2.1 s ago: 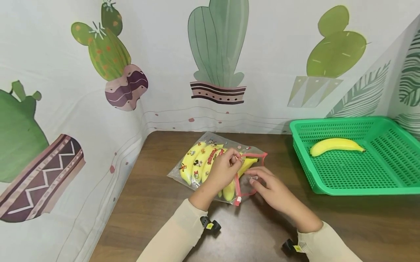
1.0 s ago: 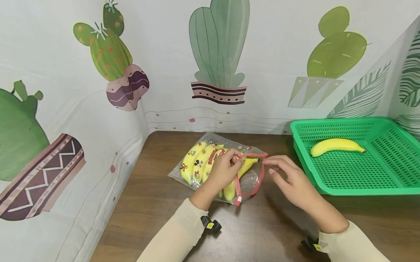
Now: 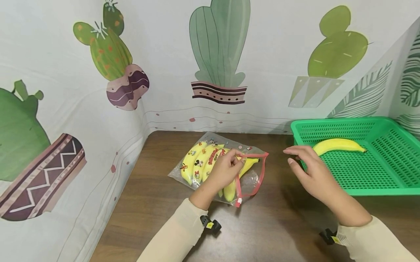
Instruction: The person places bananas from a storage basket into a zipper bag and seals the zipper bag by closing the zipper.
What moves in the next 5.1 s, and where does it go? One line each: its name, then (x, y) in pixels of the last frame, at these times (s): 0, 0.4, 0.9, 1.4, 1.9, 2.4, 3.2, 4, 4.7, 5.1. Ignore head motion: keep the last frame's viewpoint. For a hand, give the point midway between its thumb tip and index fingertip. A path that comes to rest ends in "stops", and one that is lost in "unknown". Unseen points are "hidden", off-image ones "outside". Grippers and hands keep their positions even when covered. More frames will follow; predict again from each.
right hand: (289, 156) (297, 153) (309, 149) (317, 147) (320, 149) (320, 151) (323, 155) (322, 157) stops

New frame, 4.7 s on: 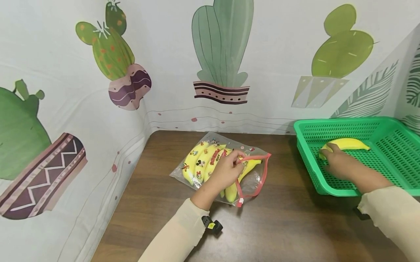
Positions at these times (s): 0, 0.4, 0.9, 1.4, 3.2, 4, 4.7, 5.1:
yellow banana: (344, 144) (346, 147) (351, 156) (353, 159) (345, 158) (341, 146) (346, 141) (347, 137)
right hand: (326, 160) (327, 161) (329, 160) (334, 158) (343, 157) (340, 142) (343, 131) (345, 127)

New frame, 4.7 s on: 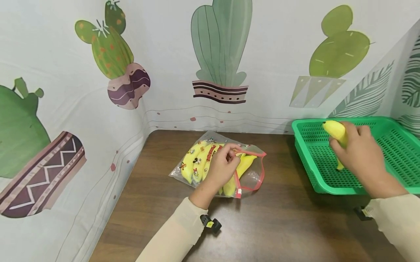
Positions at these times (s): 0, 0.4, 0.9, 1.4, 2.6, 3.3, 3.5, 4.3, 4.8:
yellow banana: (343, 140) (344, 136) (345, 134) (342, 135) (313, 147) (295, 154) (292, 156) (272, 160) (263, 162)
right hand: (340, 131) (342, 127) (347, 124) (347, 124) (319, 139) (302, 148) (298, 150) (279, 155) (270, 159)

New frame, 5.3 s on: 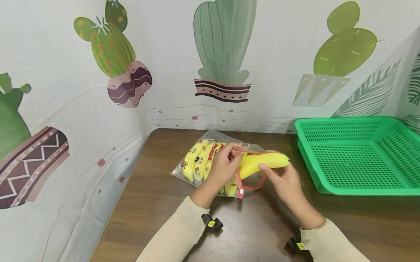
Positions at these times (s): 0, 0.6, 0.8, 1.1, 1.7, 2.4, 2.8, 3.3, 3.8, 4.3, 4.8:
yellow banana: (260, 162) (252, 162) (249, 162) (246, 163) (244, 162) (240, 162) (239, 163) (237, 164) (235, 166) stops
left hand: (244, 152) (244, 152) (244, 151) (244, 151) (247, 151) (251, 156) (253, 160) (257, 164) (253, 194) (250, 212) (246, 209)
right hand: (266, 160) (256, 160) (254, 160) (251, 160) (248, 159) (247, 160) (251, 161) (248, 169) unknown

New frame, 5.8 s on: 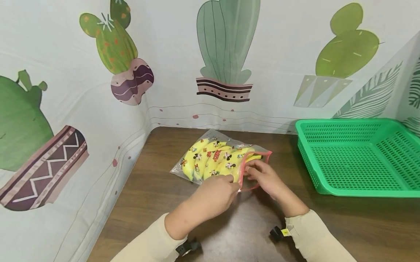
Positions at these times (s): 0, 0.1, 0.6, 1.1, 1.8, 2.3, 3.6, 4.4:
clear cartoon-print zipper bag with red zipper: (220, 162) (221, 161) (219, 157) (219, 154) stops
left hand: (238, 192) (237, 188) (231, 175) (230, 161) (230, 153) stops
right hand: (247, 168) (248, 167) (251, 161) (245, 159) (233, 153) (230, 152) (232, 154) (234, 154)

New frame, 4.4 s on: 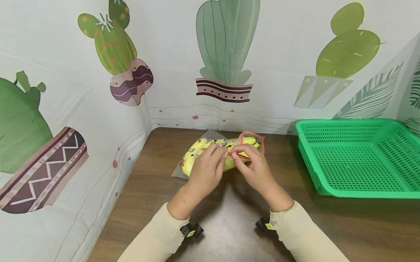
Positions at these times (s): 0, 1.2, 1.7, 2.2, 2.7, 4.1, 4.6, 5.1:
right hand: (234, 155) (236, 155) (237, 154) (237, 154) (238, 154) (241, 152) stops

